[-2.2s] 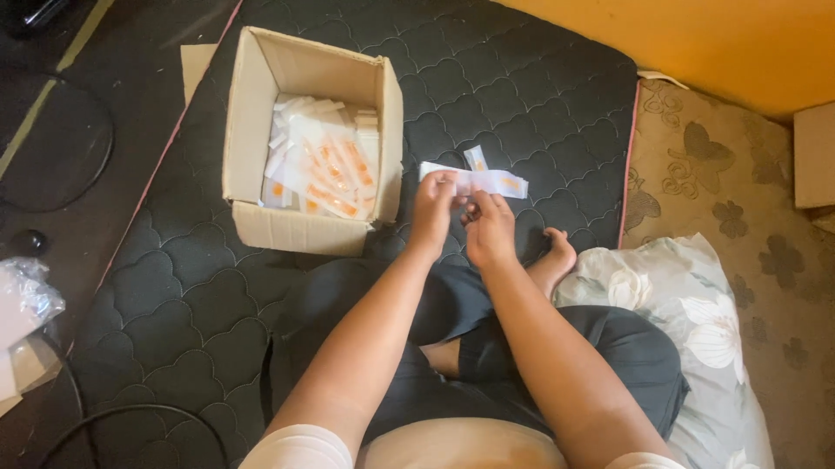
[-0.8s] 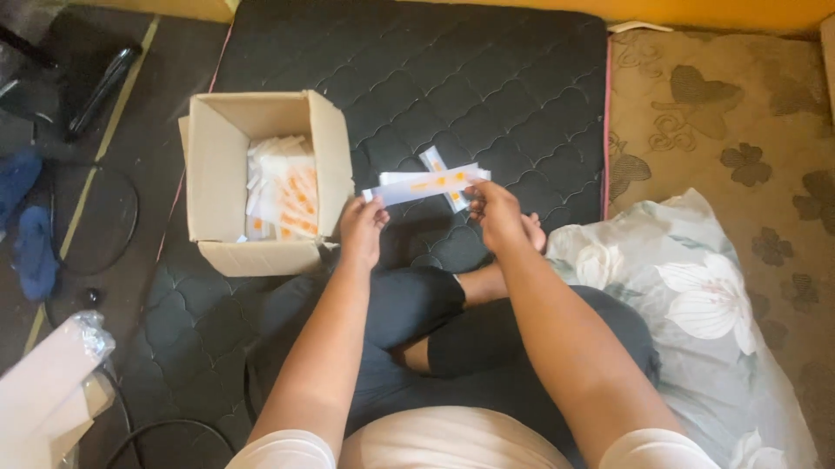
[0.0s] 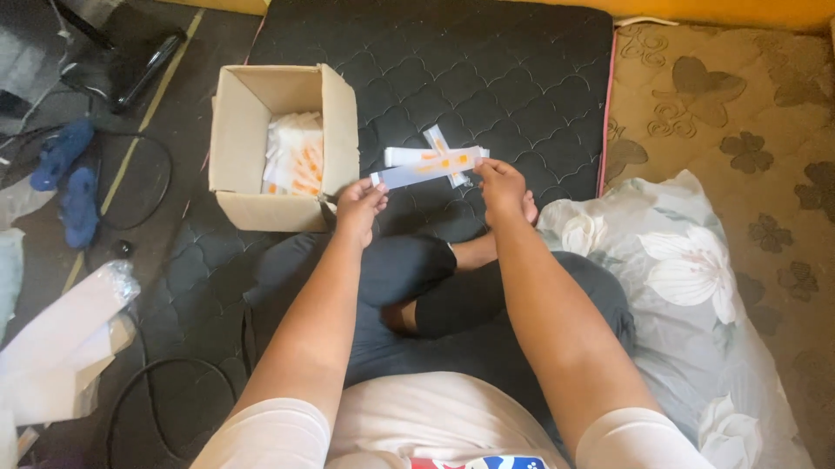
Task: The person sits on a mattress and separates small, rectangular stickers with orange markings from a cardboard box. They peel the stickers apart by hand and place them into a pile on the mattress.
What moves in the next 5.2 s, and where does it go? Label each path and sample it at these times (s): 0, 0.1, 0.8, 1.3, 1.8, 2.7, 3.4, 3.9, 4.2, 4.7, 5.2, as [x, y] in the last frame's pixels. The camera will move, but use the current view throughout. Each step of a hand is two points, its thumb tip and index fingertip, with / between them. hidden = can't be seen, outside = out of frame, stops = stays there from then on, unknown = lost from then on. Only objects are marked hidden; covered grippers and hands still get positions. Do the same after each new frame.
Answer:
translucent sticker strip with orange markings: [427, 168] [426, 168] [431, 168] [424, 167] [421, 155] [400, 170] [394, 172] [397, 174] [407, 172] [443, 152] [437, 138]
left hand: [384, 183]/[379, 179] [382, 184]/[376, 180] [381, 177]/[372, 174] [375, 175]/[370, 171] [377, 156]/[377, 155] [388, 145]/[389, 144] [382, 140]/[384, 143] [390, 145]/[391, 145] [391, 138]/[399, 143] [420, 156]/[423, 162] [381, 144]/[385, 149]
right hand: [477, 165]/[477, 160] [477, 168]/[477, 163] [482, 175]/[482, 171] [474, 176]/[476, 171] [472, 158]/[483, 145] [401, 211]/[407, 208] [404, 226]/[404, 222] [396, 205]/[401, 217] [404, 194]/[406, 205] [431, 153]/[430, 167] [481, 132]/[471, 125]

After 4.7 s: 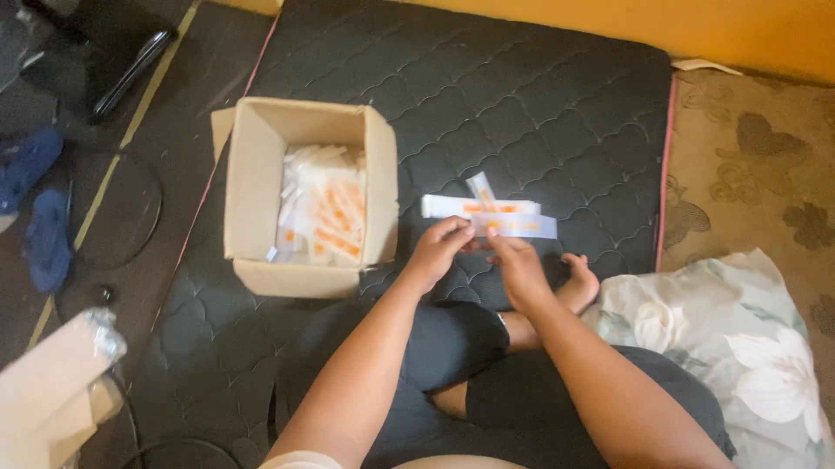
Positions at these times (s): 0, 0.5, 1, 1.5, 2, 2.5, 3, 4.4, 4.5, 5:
translucent sticker strip with orange markings: [502, 225] [493, 206] [494, 206] [485, 207] [475, 231] [478, 244] [449, 254] [493, 209] [496, 202] [482, 199]
left hand: [476, 230]/[477, 235] [428, 210]/[433, 216] [433, 205]/[435, 204] [426, 203]/[427, 201] [464, 217]/[468, 216] [468, 221]/[471, 229] [431, 202]/[434, 207] [458, 216]/[454, 217] [449, 212]/[444, 212] [436, 207]/[433, 204]
right hand: [489, 227]/[484, 240] [546, 205]/[530, 190] [546, 204]/[533, 207] [532, 210]/[539, 207] [482, 232]/[486, 229] [482, 235]/[476, 237] [457, 293]/[462, 293] [496, 222]/[496, 226] [512, 218]/[510, 218] [547, 204]/[539, 199]

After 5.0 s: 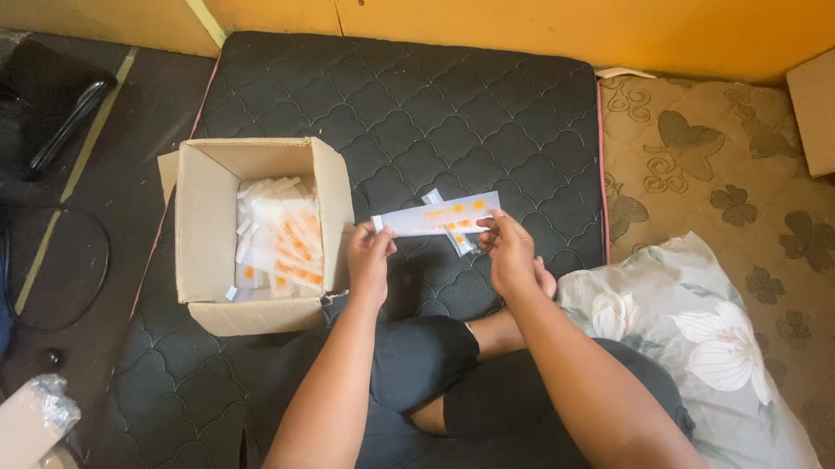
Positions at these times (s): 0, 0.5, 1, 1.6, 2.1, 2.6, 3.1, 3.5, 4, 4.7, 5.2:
narrow clear packet with orange markings: [447, 223] [447, 223] [447, 223] [447, 223] [470, 219] [440, 226] stops
translucent sticker strip with orange markings: hidden hidden hidden hidden hidden hidden hidden hidden hidden [239, 222] [406, 247]
left hand: [392, 228]/[389, 226] [392, 226]/[390, 225] [392, 226]/[390, 224] [397, 233]/[391, 234] [391, 234]/[388, 229] [392, 234]/[388, 228] [366, 210]/[371, 205] [228, 227]/[233, 225] [225, 216]/[230, 218] [205, 214]/[211, 215] [381, 221]/[381, 231]
right hand: [497, 214]/[490, 210] [498, 215]/[491, 210] [499, 215]/[493, 209] [464, 257]/[474, 245] [480, 249]/[487, 232] [460, 254]/[453, 237] [428, 246]/[428, 223] [291, 265]/[288, 260] [310, 272]/[308, 266] [262, 224]/[263, 227] [426, 257]/[428, 262]

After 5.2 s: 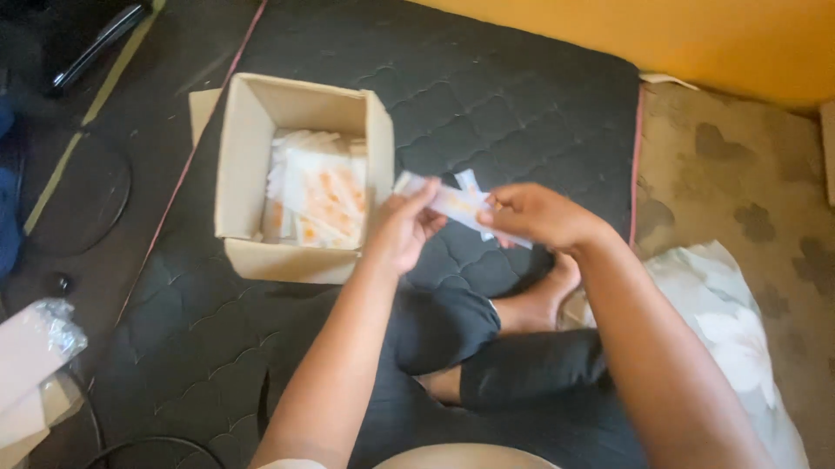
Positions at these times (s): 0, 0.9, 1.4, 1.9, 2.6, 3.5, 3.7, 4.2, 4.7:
translucent sticker strip with orange markings: [461, 207] [497, 228] [467, 212] [466, 210] [464, 206] [484, 227] [477, 224] [457, 227] [458, 228]
left hand: [437, 179]/[433, 190] [476, 226]/[464, 223] [431, 214]/[422, 216] [429, 208]/[421, 213] [430, 202]/[424, 203] [480, 223]/[480, 226] [469, 215]/[471, 218] [445, 196]/[447, 199] [448, 194]/[449, 198]
right hand: [484, 218]/[483, 224] [487, 232]/[477, 238] [527, 214]/[513, 213] [526, 216]/[514, 213] [521, 218]/[523, 211] [492, 229]/[491, 236] [478, 234]/[479, 242] [456, 285]/[449, 271] [454, 290]/[448, 274]

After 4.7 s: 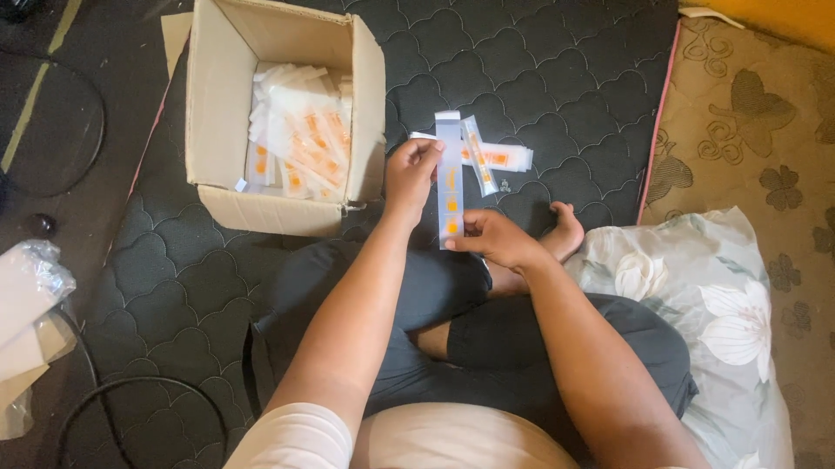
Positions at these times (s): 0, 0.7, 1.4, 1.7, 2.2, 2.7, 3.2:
translucent sticker strip with orange markings: [450, 181] [448, 181] [502, 174] [498, 166] [484, 163] [485, 161] [473, 168]
left hand: [441, 143]/[442, 147] [440, 142]/[443, 146] [469, 176]/[470, 179] [427, 158]/[428, 161] [412, 156]/[413, 156] [413, 150]/[413, 149] [425, 142]/[429, 141]
right hand: [442, 248]/[437, 231] [448, 226]/[442, 231] [497, 180]/[486, 186] [545, 167]/[528, 153] [547, 167]/[534, 150] [540, 167]/[532, 158] [518, 178]/[548, 159]

